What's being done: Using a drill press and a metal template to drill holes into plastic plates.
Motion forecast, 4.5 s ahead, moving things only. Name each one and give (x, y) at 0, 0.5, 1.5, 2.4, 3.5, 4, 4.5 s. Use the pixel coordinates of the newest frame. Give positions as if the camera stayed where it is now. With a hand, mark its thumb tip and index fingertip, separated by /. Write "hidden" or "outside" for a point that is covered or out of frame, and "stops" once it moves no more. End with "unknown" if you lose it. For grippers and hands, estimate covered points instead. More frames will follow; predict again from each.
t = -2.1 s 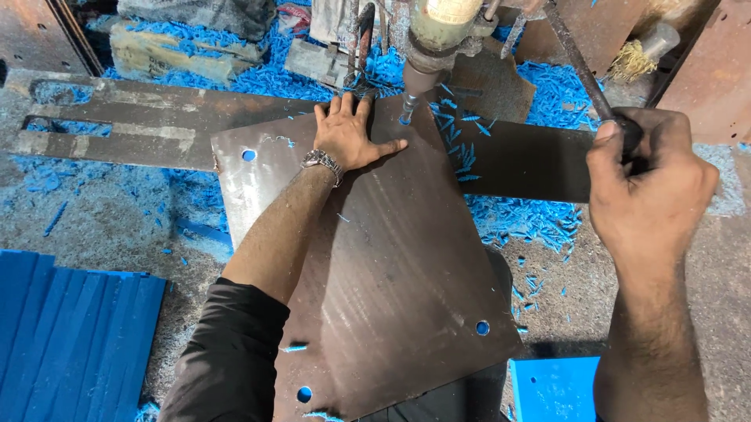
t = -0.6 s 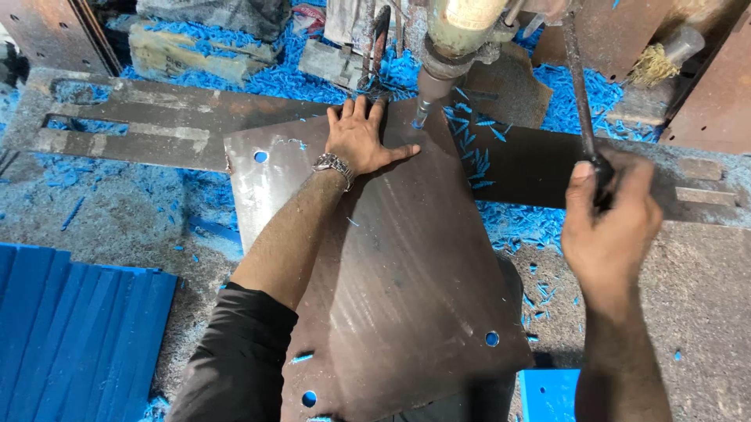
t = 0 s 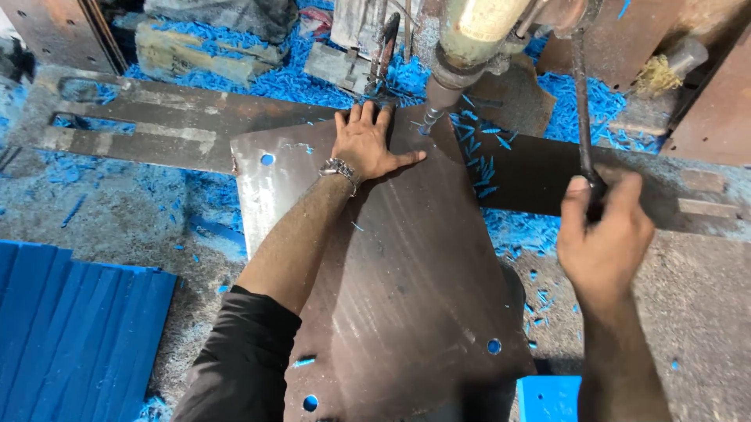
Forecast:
drill press feed lever: (583, 108) (584, 110) (567, 111) (558, 106) (544, 106) (539, 100) (538, 100)
right hand: (586, 181)/(606, 175) (585, 180)/(604, 180) (551, 183)/(565, 181) (536, 176)/(551, 174) (511, 168)/(527, 170) (507, 158)/(521, 160) (501, 153)/(520, 155)

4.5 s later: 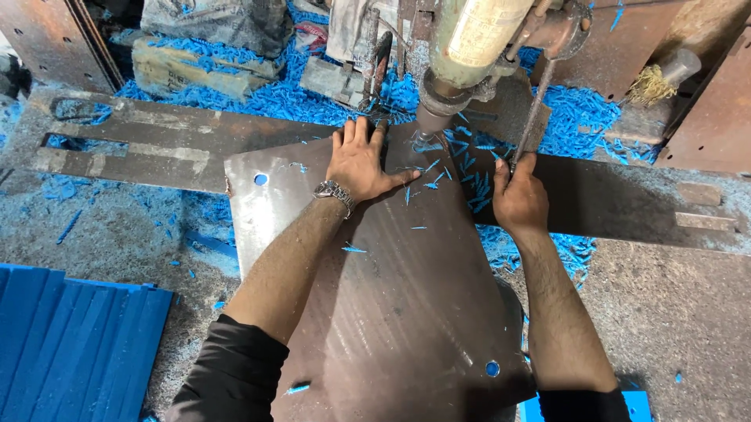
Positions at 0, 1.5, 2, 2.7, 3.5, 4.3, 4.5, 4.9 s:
drill press feed lever: (534, 111) (528, 96) (521, 94) (524, 86) (527, 80) (532, 88) (546, 132) (555, 108)
left hand: (416, 174)/(384, 122) (414, 176)/(384, 123) (414, 176)/(382, 124) (416, 176)/(380, 121) (418, 185)/(379, 127) (421, 188)/(379, 133) stops
right hand: (498, 165)/(518, 165) (491, 131)/(518, 124) (488, 120)/(516, 114) (495, 103)/(524, 92) (495, 78)/(509, 70) (497, 104)/(501, 106) (510, 189)/(516, 195) (729, 25)/(719, 12)

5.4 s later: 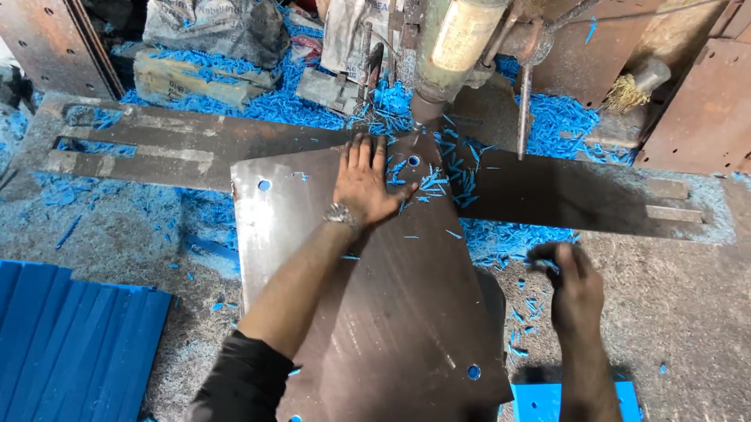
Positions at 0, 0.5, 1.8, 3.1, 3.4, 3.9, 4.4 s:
brown metal template with blue plastic plate: (370, 284) (364, 289) (280, 267) (330, 272) (332, 268) (350, 276) (356, 265)
left hand: (417, 190)/(383, 139) (493, 369)/(508, 326) (152, 332)/(150, 327) (185, 274)/(181, 272) (190, 272)/(180, 270) (212, 334)/(196, 325) (232, 373)/(236, 365)
right hand: (558, 244)/(543, 244) (535, 329)/(530, 331) (439, 264)/(466, 217) (477, 351)/(509, 316) (479, 340)/(511, 306) (522, 337)/(529, 334) (527, 309)/(526, 325)

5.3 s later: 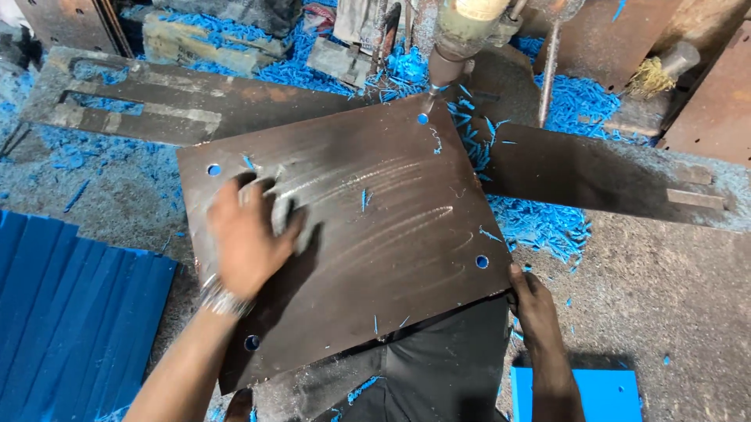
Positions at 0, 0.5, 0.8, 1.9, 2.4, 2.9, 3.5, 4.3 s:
drill press feed lever: (549, 68) (549, 68) (549, 68) (549, 68) (549, 68) (569, 69) (600, 71) (579, 84)
left hand: (304, 215)/(273, 180) (420, 154)/(379, 103) (421, 153)/(380, 104) (423, 150)/(382, 103) (428, 147)/(386, 102) (430, 157)/(390, 107) stops
right hand: (516, 269)/(504, 284) (515, 268)/(506, 279) (517, 269)/(505, 281) (518, 267)/(508, 277) (747, 108)/(709, 117) unknown

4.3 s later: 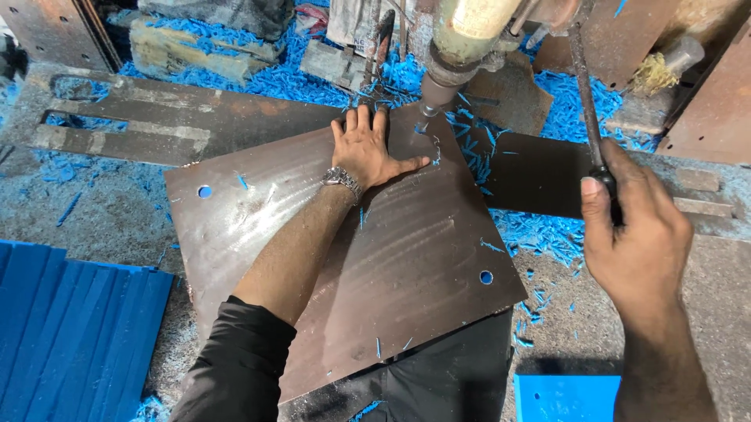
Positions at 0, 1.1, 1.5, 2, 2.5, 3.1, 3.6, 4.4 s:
drill press feed lever: (587, 103) (582, 109) (580, 102) (574, 102) (571, 109) (561, 104) (550, 112) (540, 104)
right hand: (592, 180)/(614, 142) (581, 180)/(598, 149) (577, 179)/(599, 145) (572, 172)/(590, 157) (558, 165)/(566, 179) (543, 162)/(546, 178) (531, 162)/(535, 173) (514, 151)/(509, 165)

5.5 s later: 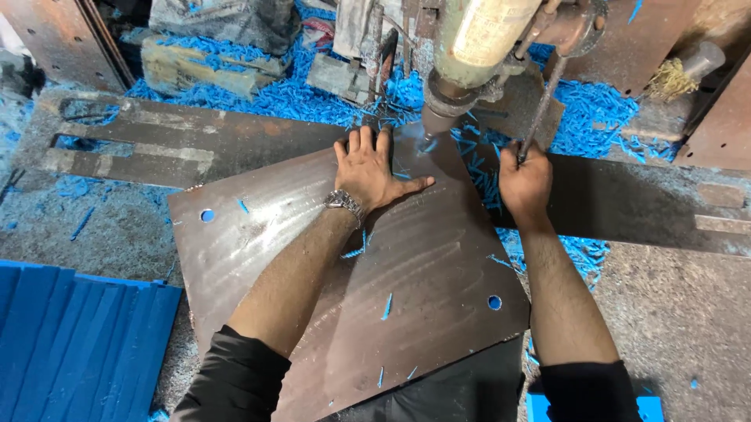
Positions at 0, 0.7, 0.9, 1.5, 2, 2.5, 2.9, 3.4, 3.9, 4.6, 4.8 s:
brown metal template with blue plastic plate: (351, 266) (352, 270) (353, 268) (352, 268) (352, 267) (349, 270) (352, 272) (351, 266) (355, 278) (347, 293) (346, 293)
drill press feed lever: (541, 105) (541, 101) (542, 96) (541, 86) (542, 84) (539, 77) (546, 80) (559, 110) (576, 150) (559, 105) (559, 105)
left hand: (425, 181)/(384, 126) (427, 186)/(386, 130) (428, 185)/(386, 129) (428, 184)/(385, 128) (428, 185)/(386, 127) (424, 185)/(384, 126) (425, 188)/(384, 132) (434, 182)/(387, 125) (433, 192)/(387, 135) (445, 219)/(401, 157) (531, 268)/(498, 246)
right hand: (510, 143)/(507, 160) (510, 127)/(509, 141) (511, 122)/(509, 135) (515, 100)/(510, 116) (519, 97)/(507, 108) (517, 83)/(511, 73) (542, 75)/(527, 64) (513, 75)/(520, 63) (549, 219)/(558, 215) (673, 210)/(620, 210) (705, 282)/(648, 280)

